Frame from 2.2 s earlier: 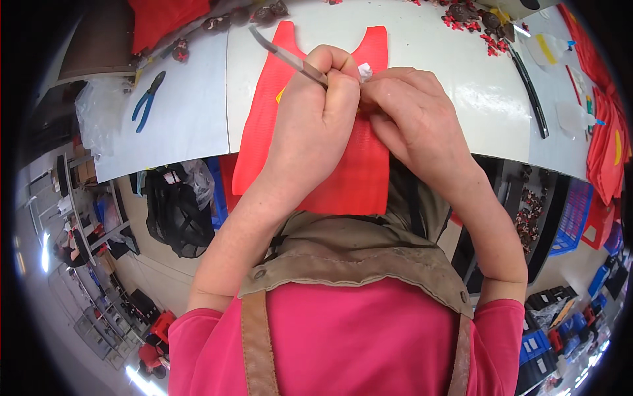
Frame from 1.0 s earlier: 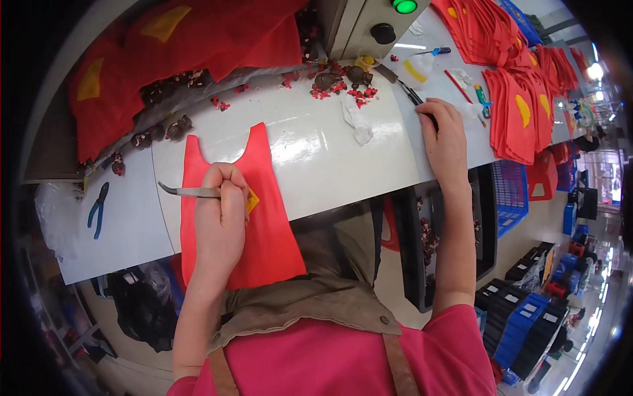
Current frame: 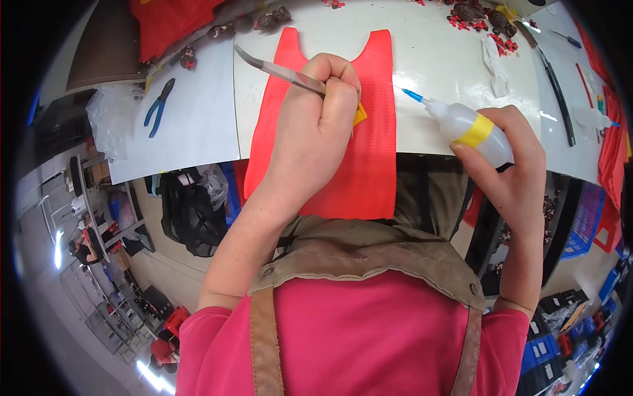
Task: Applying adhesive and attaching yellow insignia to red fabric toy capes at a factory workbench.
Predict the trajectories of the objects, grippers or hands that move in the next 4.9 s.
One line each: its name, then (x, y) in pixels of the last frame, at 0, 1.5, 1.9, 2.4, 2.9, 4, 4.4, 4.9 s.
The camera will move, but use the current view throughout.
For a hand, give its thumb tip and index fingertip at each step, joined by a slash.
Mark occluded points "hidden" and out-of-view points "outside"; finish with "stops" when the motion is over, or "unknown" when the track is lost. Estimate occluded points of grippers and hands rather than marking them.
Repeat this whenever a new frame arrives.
curved metal tweezers: (289, 75) (295, 67) (282, 87) (284, 85) (300, 66) stops
crumpled white tissue: (494, 67) (494, 67) (494, 67) (494, 67) (491, 56) (368, 109) (474, 86) (371, 103)
glue bottle with yellow band: (475, 133) (535, 124) (561, 94) (560, 53) (564, 55) stops
right hand: (459, 150)/(476, 120) (526, 131)/(526, 109) (558, 98)/(563, 84) (552, 49)/(567, 56) (492, 71)/(496, 59) (388, 131)/(378, 114) (476, 111)/(475, 93) (386, 131)/(375, 112)

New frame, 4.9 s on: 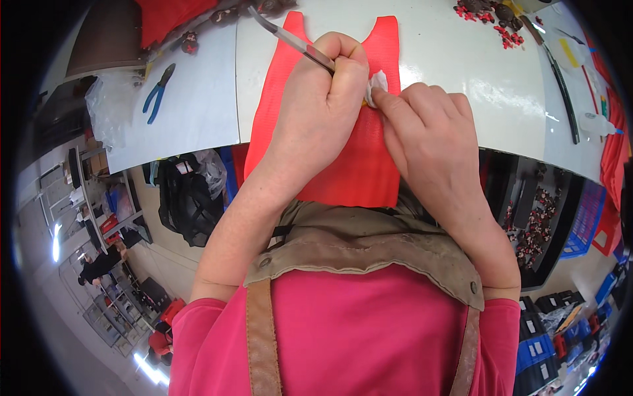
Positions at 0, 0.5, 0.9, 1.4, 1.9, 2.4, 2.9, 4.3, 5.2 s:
red toy cape with yellow insignia: (329, 121) (329, 121) (329, 121) (329, 121) (329, 121) (329, 121) (329, 121) (316, 150) (307, 140)
curved metal tweezers: (302, 47) (289, 69) (289, 67) (292, 66) (291, 67) (284, 76) (305, 53) (250, 89) (184, 74)
crumpled white tissue: (377, 87) (463, 90) (498, 75) stops
left hand: (347, 62)/(361, 70) (344, 71)/(354, 82) (336, 66)/(348, 75) (336, 65)/(347, 75) (332, 63)/(345, 74) (326, 73)/(338, 82) (355, 63)/(358, 76) (277, 84)/(273, 88) (250, 57)/(252, 61)
right hand: (391, 117)/(381, 97) (472, 114)/(477, 98) (531, 113)/(538, 112) (591, 161)/(587, 168) (617, 151)/(616, 145) (590, 142)/(594, 132) (448, 155)/(446, 143) (343, 235)/(342, 200) (327, 229)/(324, 131)

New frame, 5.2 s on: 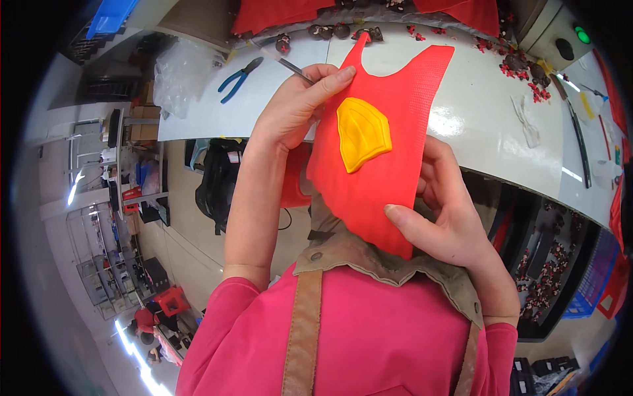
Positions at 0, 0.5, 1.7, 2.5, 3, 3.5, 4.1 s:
red toy cape with yellow insignia: (374, 150) (373, 146) (389, 145) (399, 150) (401, 147) (401, 147) (402, 153)
curved metal tweezers: (289, 65) (291, 63) (309, 119) (362, 106) (374, 99) (382, 99) (388, 113)
left hand: (350, 71)/(343, 75) (348, 66)/(343, 71) (352, 96)/(367, 100) (404, 97)/(421, 109) (419, 100)/(428, 116) (424, 104)/(430, 121) (422, 107)/(434, 116)
right hand: (390, 211)/(400, 139) (389, 206)/(399, 131) (407, 169)/(405, 129) (449, 165)/(459, 130) (473, 171)/(497, 128) (478, 170)/(496, 133) (446, 178)/(453, 149)

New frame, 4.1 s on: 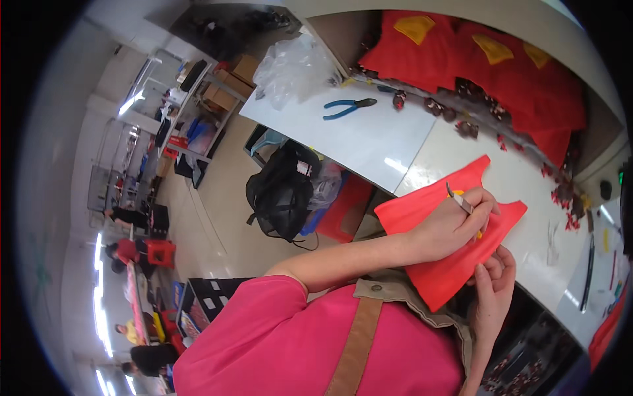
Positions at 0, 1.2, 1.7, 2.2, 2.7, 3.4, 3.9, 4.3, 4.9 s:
red toy cape with yellow insignia: (455, 236) (467, 227) (475, 213) (483, 210) (503, 216) (486, 244) (485, 248) (494, 248) (495, 246)
curved metal tweezers: (462, 202) (486, 192) hidden hidden hidden (482, 162) (474, 160) (476, 157) (471, 152)
left hand: (488, 208)/(492, 217) (520, 234)/(515, 258) outside outside (496, 387)/(523, 369) (496, 195)/(485, 164) (490, 190)/(473, 178) (488, 174)/(473, 180) (485, 175)/(468, 172)
right hand: (479, 267)/(493, 246) (502, 258)/(512, 224) (513, 233)/(513, 209) (527, 227)/(524, 205) (549, 209)/(541, 191) (526, 218)/(517, 195) (538, 206)/(519, 186) (582, 207)/(533, 187) (529, 270)/(524, 234)

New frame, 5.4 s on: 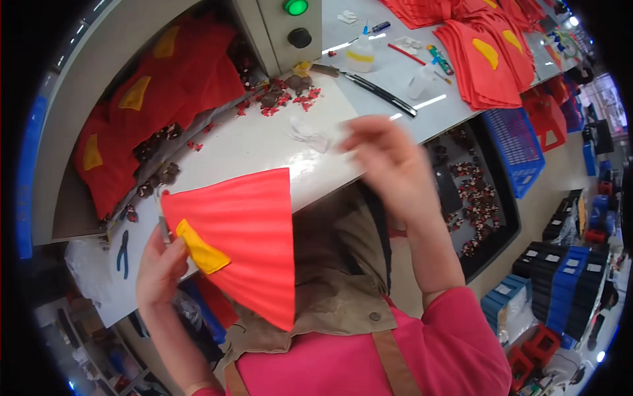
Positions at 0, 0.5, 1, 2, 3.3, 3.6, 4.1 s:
red toy cape with yellow insignia: (242, 238) (268, 231) (268, 233) (267, 238) (264, 236) (244, 219) (243, 213)
curved metal tweezers: (164, 228) (183, 208) (187, 207) (186, 210) (185, 210) (174, 192) (150, 175)
plain white glue bottle with blue nozzle: (421, 81) (438, 70) (350, 171) (293, 215) (297, 206) (363, 129) (403, 93)
left hand: (179, 240)/(178, 217) (209, 222)/(206, 207) (213, 225)/(211, 217) (214, 226)/(211, 217) (215, 224)/(210, 214) (202, 210)/(194, 205) (165, 185)/(175, 173)
right hand: (357, 155)/(347, 127) (415, 77)/(436, 72) (358, 192)/(355, 137) (305, 230)/(290, 195) (312, 222)/(297, 186) (361, 148)/(360, 122) (394, 99)/(402, 90)

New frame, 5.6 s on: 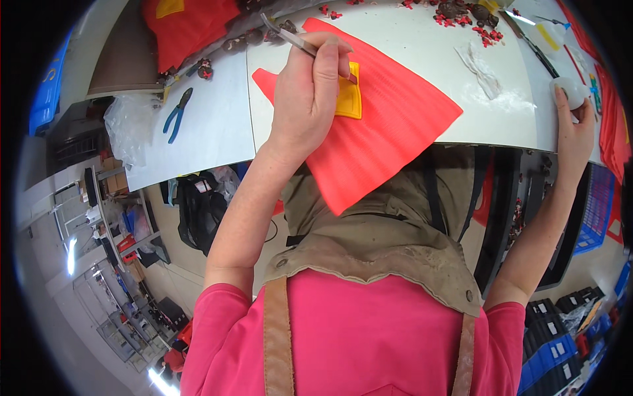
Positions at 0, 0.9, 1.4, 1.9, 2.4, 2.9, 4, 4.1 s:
curved metal tweezers: (305, 47) (312, 48) (320, 41) (316, 44) (295, 67) (305, 46) (300, 52) (301, 52)
crumpled white tissue: (481, 72) (372, 64) (358, 74) (394, 66) (427, 80) (454, 53) stops
plain white glue bottle with blue nozzle: (570, 93) (561, 91) (561, 91) (561, 91) (561, 91) (578, 96) (596, 95) (596, 95)
left hand: (332, 51)/(341, 51) (335, 51)/(344, 53) (339, 48)/(351, 51) (337, 50)/(346, 50) (322, 60)/(334, 63) (334, 44)/(345, 49) (328, 49)/(339, 52) (328, 50)/(338, 53)
right hand: (557, 90)/(570, 92) (400, 67)/(396, 57) (378, 98)/(373, 82) (414, 64)/(406, 51) (442, 89)/(439, 75) (560, 85)/(573, 87) (538, 34)/(552, 41) (544, 35)/(556, 42)

